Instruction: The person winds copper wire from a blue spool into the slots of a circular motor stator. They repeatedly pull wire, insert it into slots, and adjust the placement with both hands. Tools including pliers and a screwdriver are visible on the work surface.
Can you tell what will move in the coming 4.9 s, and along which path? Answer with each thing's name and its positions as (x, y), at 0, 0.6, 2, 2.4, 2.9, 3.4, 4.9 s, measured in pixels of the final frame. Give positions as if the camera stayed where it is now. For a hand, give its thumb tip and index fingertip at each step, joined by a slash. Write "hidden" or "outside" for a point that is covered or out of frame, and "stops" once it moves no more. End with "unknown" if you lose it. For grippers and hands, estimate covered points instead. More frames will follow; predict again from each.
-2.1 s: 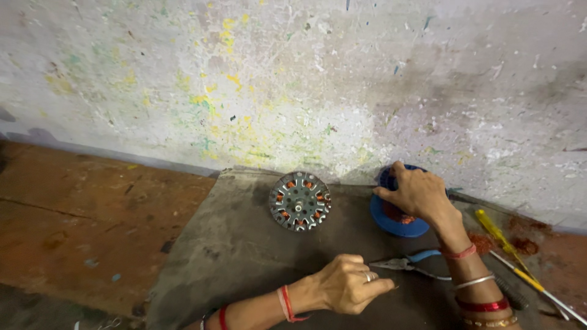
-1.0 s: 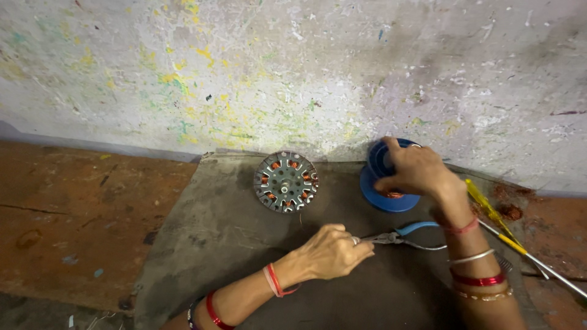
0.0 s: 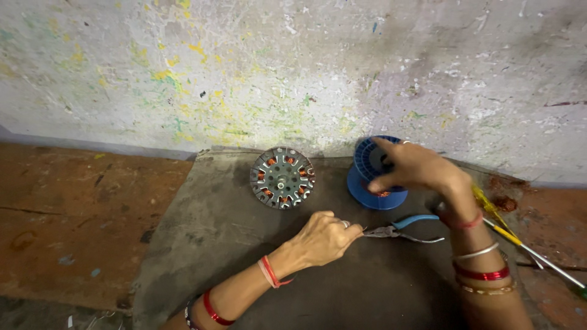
blue spool of copper wire: (380, 172) (381, 174) (372, 171) (372, 170) (368, 172) (383, 167) (383, 167)
left hand: (358, 236)/(353, 233) (348, 224)/(352, 220) (329, 223)/(350, 194) (338, 221)/(350, 194) (332, 197)/(342, 182) (291, 161)/(279, 141) (296, 165)/(283, 144)
right hand: (374, 190)/(376, 137) (400, 196)/(384, 153) (357, 190)/(374, 142) (368, 190)/(366, 142) (366, 185)/(358, 146) (324, 186)/(318, 167) (320, 180)/(323, 174)

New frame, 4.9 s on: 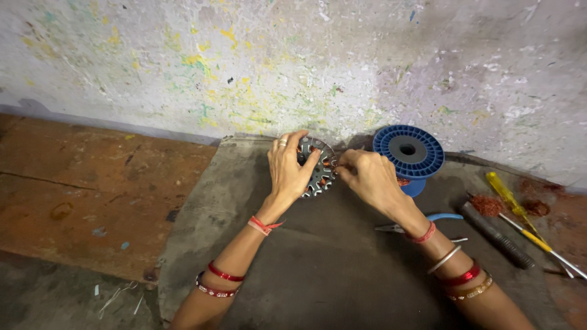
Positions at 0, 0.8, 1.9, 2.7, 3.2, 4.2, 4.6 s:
left hand: (318, 152)/(306, 131) (308, 152)/(302, 136) (367, 211)/(372, 202) (347, 211)/(366, 196) (359, 214)/(372, 193) (322, 156)/(311, 129) (321, 155)/(303, 136)
right hand: (341, 169)/(345, 164) (366, 143)/(375, 148) (393, 181)/(402, 139) (400, 187)/(413, 150) (395, 187)/(393, 136) (350, 173)/(342, 153) (350, 167)/(346, 165)

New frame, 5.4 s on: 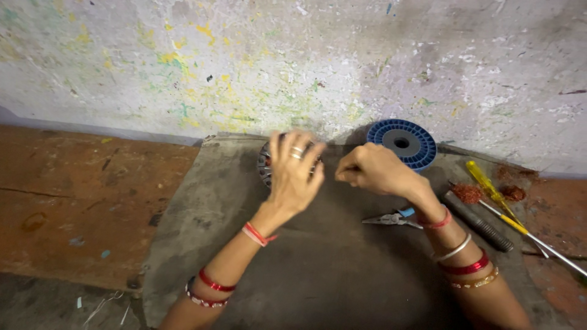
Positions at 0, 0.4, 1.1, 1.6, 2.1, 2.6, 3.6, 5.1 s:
blue spool of copper wire: (401, 149) (388, 159) (383, 165) (377, 158) (391, 153) (391, 153) (379, 158) (407, 156)
left hand: (322, 165)/(321, 145) (354, 203)/(349, 200) (346, 201)/(355, 187) (342, 200)/(355, 180) (309, 155)/(300, 129) (298, 162)/(296, 135) (358, 205)/(356, 202) (313, 163)/(299, 128)
right hand: (346, 178)/(341, 174) (371, 135)/(398, 138) (359, 158)/(389, 149) (363, 177)/(383, 139) (337, 165)/(332, 160) (348, 167)/(344, 161) (356, 149)/(384, 130) (337, 169)/(332, 168)

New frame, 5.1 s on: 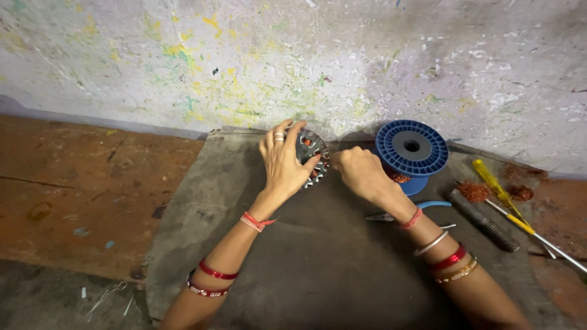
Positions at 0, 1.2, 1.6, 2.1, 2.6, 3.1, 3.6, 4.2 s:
blue spool of copper wire: (410, 155) (410, 155) (410, 155) (410, 155) (410, 155) (410, 155) (410, 155) (397, 155)
left hand: (316, 159)/(303, 123) (294, 158)/(289, 125) (297, 158)/(292, 125) (299, 158)/(295, 126) (300, 159)/(295, 126) (298, 158)/(294, 126) (313, 172)/(327, 137) (362, 210)/(357, 206)
right hand: (340, 165)/(335, 164) (358, 168)/(369, 153) (333, 175)/(326, 163) (336, 155)/(331, 154) (348, 152)/(335, 146) (340, 172)/(335, 175) (358, 162)/(343, 154) (377, 157)/(398, 126)

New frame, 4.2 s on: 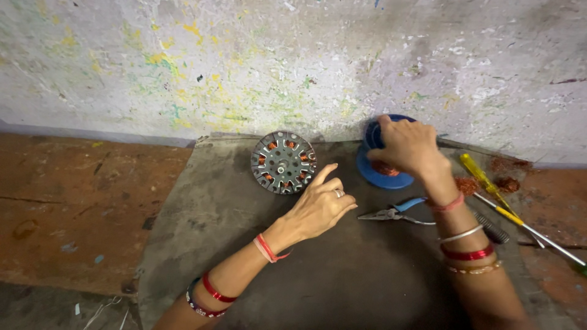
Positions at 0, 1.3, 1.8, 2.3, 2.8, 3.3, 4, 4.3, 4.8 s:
left hand: (355, 209)/(350, 206) (322, 192)/(339, 175) (304, 151)/(285, 122) (305, 160)/(286, 125) (291, 161)/(286, 126) (292, 160)/(288, 127) (292, 160)/(288, 127) (291, 161)/(288, 127) (328, 184)/(332, 150)
right hand: (368, 156)/(387, 124) (394, 161)/(377, 134) (325, 159)/(323, 151) (336, 152)/(332, 151) (358, 178)/(355, 181) (323, 175)/(324, 173) (344, 169)/(343, 169) (339, 145)/(335, 145) (345, 167)/(345, 168)

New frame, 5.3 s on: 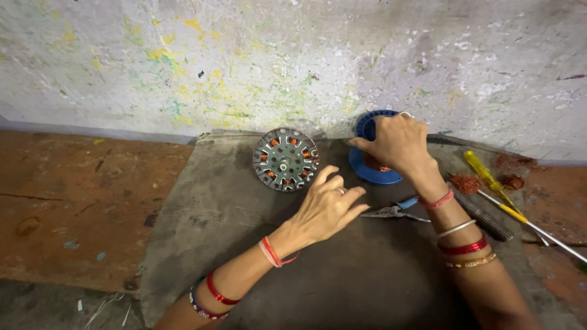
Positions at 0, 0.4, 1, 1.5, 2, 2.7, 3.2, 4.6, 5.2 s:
blue spool of copper wire: (378, 148) (393, 148) (387, 156) (380, 150) (376, 149) (385, 142) (385, 142) (377, 150) (376, 150)
left hand: (364, 208)/(359, 194) (355, 205)/(352, 198) (349, 195)/(346, 193) (331, 188)/(344, 178) (326, 183)/(341, 170) (307, 149)/(295, 121) (314, 159)/(296, 124) (339, 192)/(342, 190) (339, 191)/(339, 181)
right hand: (352, 143)/(385, 137) (410, 163)/(394, 127) (404, 178)/(391, 140) (381, 172)/(379, 132) (356, 156)/(379, 120) (338, 158)/(332, 147) (345, 159)/(336, 150) (362, 161)/(369, 130) (367, 167)/(366, 133)

